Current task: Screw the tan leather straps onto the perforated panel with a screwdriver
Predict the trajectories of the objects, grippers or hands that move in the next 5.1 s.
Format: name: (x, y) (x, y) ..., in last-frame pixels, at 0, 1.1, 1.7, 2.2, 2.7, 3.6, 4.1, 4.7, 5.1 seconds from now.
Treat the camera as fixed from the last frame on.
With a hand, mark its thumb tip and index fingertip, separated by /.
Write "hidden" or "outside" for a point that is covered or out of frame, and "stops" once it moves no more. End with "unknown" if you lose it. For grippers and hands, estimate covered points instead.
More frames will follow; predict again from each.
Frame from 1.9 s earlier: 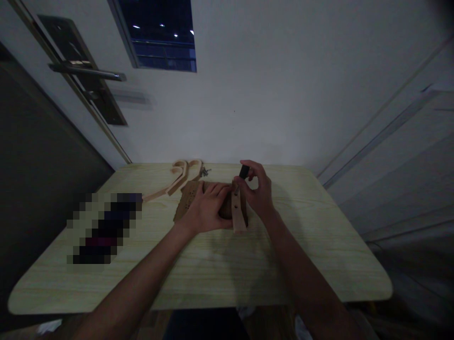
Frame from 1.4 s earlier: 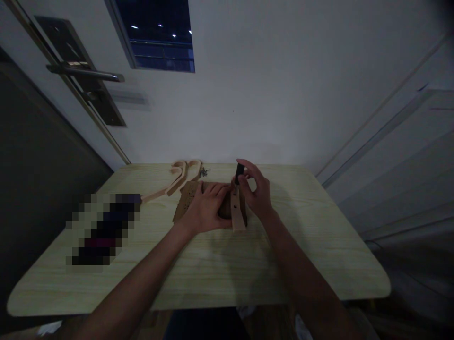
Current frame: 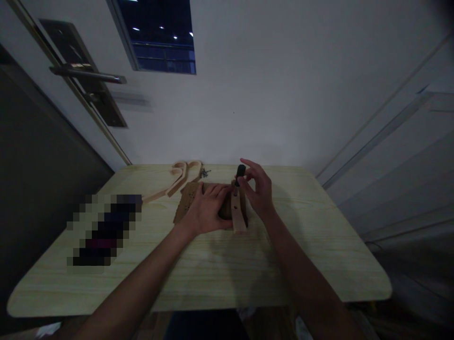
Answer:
right hand: (239, 178)/(240, 163) (238, 183)/(235, 168) (230, 183)/(236, 161) (239, 176)/(243, 159) (243, 176)/(242, 164) (238, 180)/(237, 163) (238, 180)/(236, 161) (231, 182)/(238, 162) (242, 178)/(239, 163)

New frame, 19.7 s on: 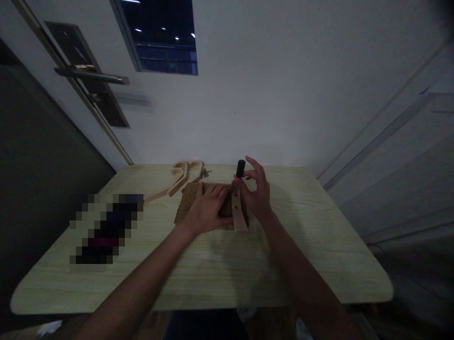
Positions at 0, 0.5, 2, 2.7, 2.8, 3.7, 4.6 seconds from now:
left hand: (236, 219)/(235, 191) (236, 219)/(235, 191) (231, 215)/(235, 192) (230, 212)/(235, 192) (230, 212)/(235, 192) (229, 210)/(236, 191) (229, 206)/(235, 192)

